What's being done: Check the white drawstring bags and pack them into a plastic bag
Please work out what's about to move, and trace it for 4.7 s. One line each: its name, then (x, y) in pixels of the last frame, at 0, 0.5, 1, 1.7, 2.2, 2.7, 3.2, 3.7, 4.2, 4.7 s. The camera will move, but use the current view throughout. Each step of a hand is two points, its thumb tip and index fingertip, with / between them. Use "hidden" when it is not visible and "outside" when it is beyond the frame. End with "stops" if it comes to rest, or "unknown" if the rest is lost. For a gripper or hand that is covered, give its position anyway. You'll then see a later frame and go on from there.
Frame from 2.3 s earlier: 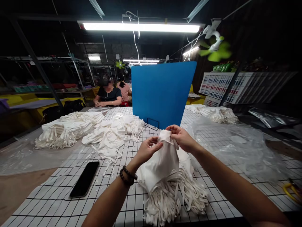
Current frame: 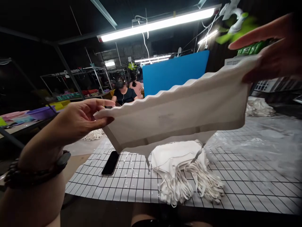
white fabric piece with straps: (175, 117) (233, 185) (218, 176) (176, 152) (179, 149) (178, 151) (178, 150) (176, 147) stops
left hand: (111, 121)/(110, 109) (139, 147)/(139, 145) (166, 165)/(167, 166) (155, 147)/(156, 150) (174, 155)/(172, 148) (178, 161)/(171, 150) (178, 161)/(172, 151) (177, 161)/(171, 150) (170, 162)/(174, 163) (172, 164)/(173, 166)

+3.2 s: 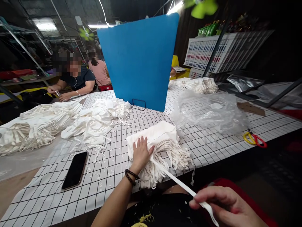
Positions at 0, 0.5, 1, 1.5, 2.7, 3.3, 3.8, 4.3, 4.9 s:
white fabric piece with straps: (153, 137) (150, 135) (146, 135) (148, 134) (148, 133) (148, 135) (152, 137) stops
left hand: (154, 146)/(147, 138) (153, 147)/(146, 137) (146, 152)/(150, 152) (148, 152)/(149, 154) (145, 144)/(147, 143) (162, 141)/(168, 134) (173, 147)/(178, 139) (175, 150)/(178, 140) (176, 151)/(177, 140)
right hand: (205, 201)/(195, 198) (157, 158)/(158, 164) (148, 151)/(149, 155) (151, 151)/(153, 155) (146, 143)/(146, 145) (177, 141)/(178, 144) (176, 141)/(179, 141) (191, 147)/(189, 147) (224, 163)/(215, 157)

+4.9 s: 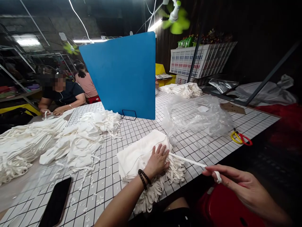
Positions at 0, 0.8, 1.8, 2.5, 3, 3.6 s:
left hand: (170, 162)/(170, 150) (165, 159)/(167, 161) (155, 143)/(156, 145) (155, 144)/(156, 146) (155, 145)/(157, 141) (159, 146)/(160, 140)
right hand: (215, 175)/(206, 168) (167, 159)/(171, 164) (159, 143)/(160, 143) (157, 142)/(158, 143) (158, 144)/(160, 145) (181, 163)/(180, 161)

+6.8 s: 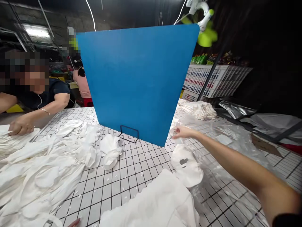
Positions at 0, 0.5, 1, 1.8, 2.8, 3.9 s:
white fabric piece with straps: (111, 150) (111, 150) (111, 150) (120, 142) (129, 200) outside
white fabric piece with a dark mark: (186, 165) (219, 136) (196, 112) hidden hidden hidden
right hand: (176, 129)/(182, 129) (208, 96)/(212, 103) (178, 131)/(178, 129) (118, 128)/(113, 127) unknown

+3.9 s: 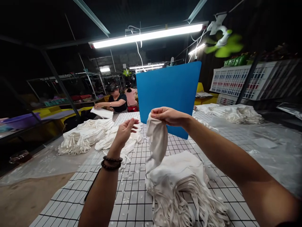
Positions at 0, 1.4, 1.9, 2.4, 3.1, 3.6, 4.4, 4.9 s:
white fabric piece with straps: (157, 139) (173, 154) (170, 156) (173, 154) (188, 124) (247, 174) (172, 173) (171, 173)
left hand: (136, 120)/(140, 122) (138, 145)/(137, 147) (137, 158)/(134, 161) (138, 156)/(133, 158) (125, 133)/(122, 129) (157, 187)/(158, 179) (150, 163)/(150, 165) (149, 163)/(149, 164)
right hand: (152, 116)/(154, 119) (204, 138)/(207, 140) (206, 139)/(211, 140) unknown

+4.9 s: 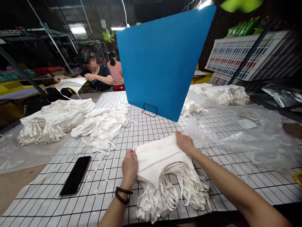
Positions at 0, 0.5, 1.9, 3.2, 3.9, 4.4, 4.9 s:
left hand: (134, 151)/(134, 151) (159, 168)/(158, 154) (162, 170)/(156, 154) (158, 191)/(157, 184) (151, 168)/(153, 160) (152, 163)/(154, 160) (152, 164)/(153, 160)
right hand: (180, 136)/(177, 134) (162, 196)/(161, 198) outside (161, 197)/(166, 208) (158, 170)/(160, 173) (156, 162)/(155, 163) (155, 160)/(156, 161)

